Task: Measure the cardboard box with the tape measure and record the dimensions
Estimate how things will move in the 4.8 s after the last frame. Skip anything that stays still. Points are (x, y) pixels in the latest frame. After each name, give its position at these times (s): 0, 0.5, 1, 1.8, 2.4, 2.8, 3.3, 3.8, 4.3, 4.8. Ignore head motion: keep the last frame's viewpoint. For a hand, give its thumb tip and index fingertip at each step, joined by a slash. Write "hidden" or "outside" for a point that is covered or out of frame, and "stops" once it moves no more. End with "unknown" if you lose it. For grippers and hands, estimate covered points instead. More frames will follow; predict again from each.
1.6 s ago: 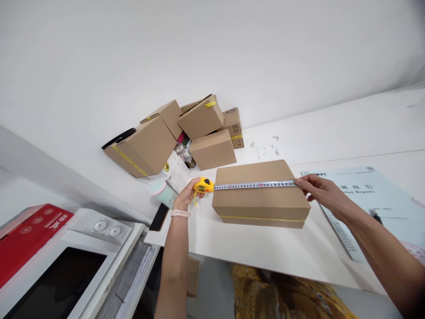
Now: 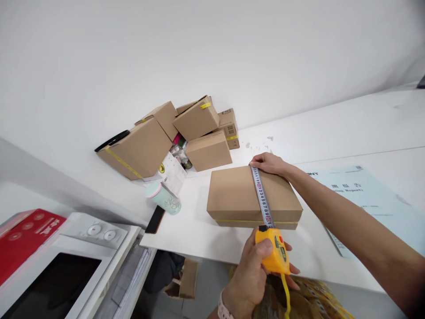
yellow tape measure: (273, 250) (243, 247) (202, 219) (264, 268) (270, 268) (272, 261) (271, 263) (239, 271) (278, 289) (239, 212)
cardboard box with yellow tape: (252, 198) (252, 198) (256, 197) (255, 191) (254, 186) (253, 185) (254, 186) (247, 190) stops
black and clear pen: (358, 212) (358, 212) (358, 212) (358, 212) (358, 212) (358, 212) (358, 212) (358, 212) (368, 231) (374, 243)
left hand: (267, 242)/(277, 235) (239, 248)/(235, 223) (199, 217)/(200, 205) (269, 282)/(264, 241) (279, 281)/(272, 245) (284, 274)/(270, 239) (281, 282)/(271, 243) (239, 286)/(239, 242) outside/(276, 261) (253, 223)/(240, 189)
right hand: (250, 165)/(252, 169) (272, 149)/(268, 151) (297, 191)/(288, 183) (276, 160)/(268, 161) (275, 161)/(253, 158) (274, 160)/(253, 158) (275, 160)/(254, 157) (283, 207)/(260, 196) (330, 197)/(316, 189) (351, 212)/(351, 212)

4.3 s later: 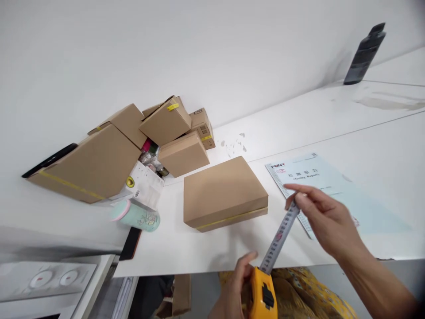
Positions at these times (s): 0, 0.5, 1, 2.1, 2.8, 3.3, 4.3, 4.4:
yellow tape measure: (263, 295) (218, 219) (209, 185) stops
black and clear pen: (330, 228) (337, 232) (341, 235) (341, 227) (339, 218) (350, 228) (335, 234) (335, 234)
left hand: outside/(259, 262) (232, 232)/(215, 197) (223, 190)/(215, 173) (339, 295)/(327, 253) (318, 270)/(319, 244) (313, 268)/(311, 245) (312, 268)/(306, 246) (312, 268)/(306, 245)
right hand: (296, 192)/(284, 185) (314, 199)/(315, 198) (314, 214)/(316, 201) (338, 217)/(326, 212) (316, 217)/(311, 224) (309, 225)/(314, 229) (303, 235)/(315, 245) (303, 234)/(316, 245)

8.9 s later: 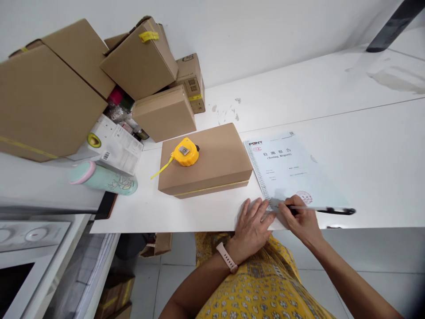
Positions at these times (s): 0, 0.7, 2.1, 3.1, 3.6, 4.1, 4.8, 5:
yellow tape measure: (186, 153) (186, 153) (157, 167) (155, 166) (153, 165) (209, 219) (240, 208) (239, 209)
black and clear pen: (316, 209) (295, 214) stops
left hand: (273, 230)/(275, 213) (209, 177)/(200, 165) (142, 164)/(147, 161) unknown
right hand: (280, 202)/(286, 209) (303, 187)/(298, 170) (252, 133)/(260, 147) (234, 139)/(238, 146) (235, 139)/(239, 146) unknown

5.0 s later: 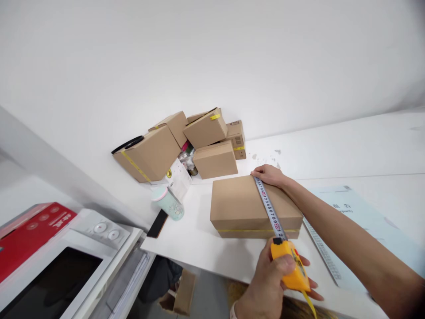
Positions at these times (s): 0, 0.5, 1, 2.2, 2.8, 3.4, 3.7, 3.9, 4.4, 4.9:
yellow tape measure: (290, 264) (208, 235) (196, 216) (262, 259) (282, 285) (281, 287) (283, 278) (267, 271) (195, 219) (195, 228)
cardboard box with yellow tape: (254, 207) (254, 207) (262, 218) (255, 205) (255, 205) (255, 205) (255, 205) (255, 205) (254, 205) (251, 207)
left hand: (290, 257)/(292, 249) (214, 235)/(204, 221) (195, 209)/(198, 202) (264, 249)/(273, 246) (281, 280)/(282, 260) (296, 298)/(285, 268) outside/(277, 248) (286, 303)/(253, 231) (191, 212)/(195, 206) (198, 218)/(192, 213)
right hand: (250, 173)/(254, 179) (287, 174)/(279, 172) (284, 174)/(275, 175) (272, 176)/(256, 171) (269, 176)/(254, 175) (270, 168)/(260, 167) (270, 198)/(260, 193) (270, 229)/(256, 224) (290, 197)/(279, 186) (319, 237)/(316, 224)

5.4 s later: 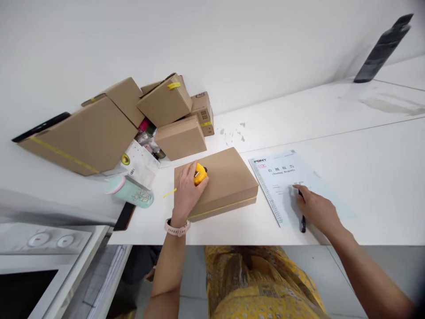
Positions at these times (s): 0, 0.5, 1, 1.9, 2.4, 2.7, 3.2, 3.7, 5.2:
black and clear pen: (301, 210) (346, 219) (326, 232) (323, 235) (309, 234) (308, 234) (326, 221) (316, 216) (316, 218)
left hand: (204, 177)/(197, 159) (278, 220)/(284, 218) (276, 215)/(278, 208) (297, 216)/(292, 213) (284, 225)/(272, 199) (283, 226)/(279, 211) (283, 228)/(279, 211) stops
right hand: (294, 195)/(292, 191) (311, 202)/(308, 207) (304, 218)/(299, 213) (299, 223)/(298, 217) (291, 223)/(290, 219) (292, 222)/(289, 218) (290, 217)/(291, 221) (286, 217)/(297, 227) (286, 218)/(297, 229)

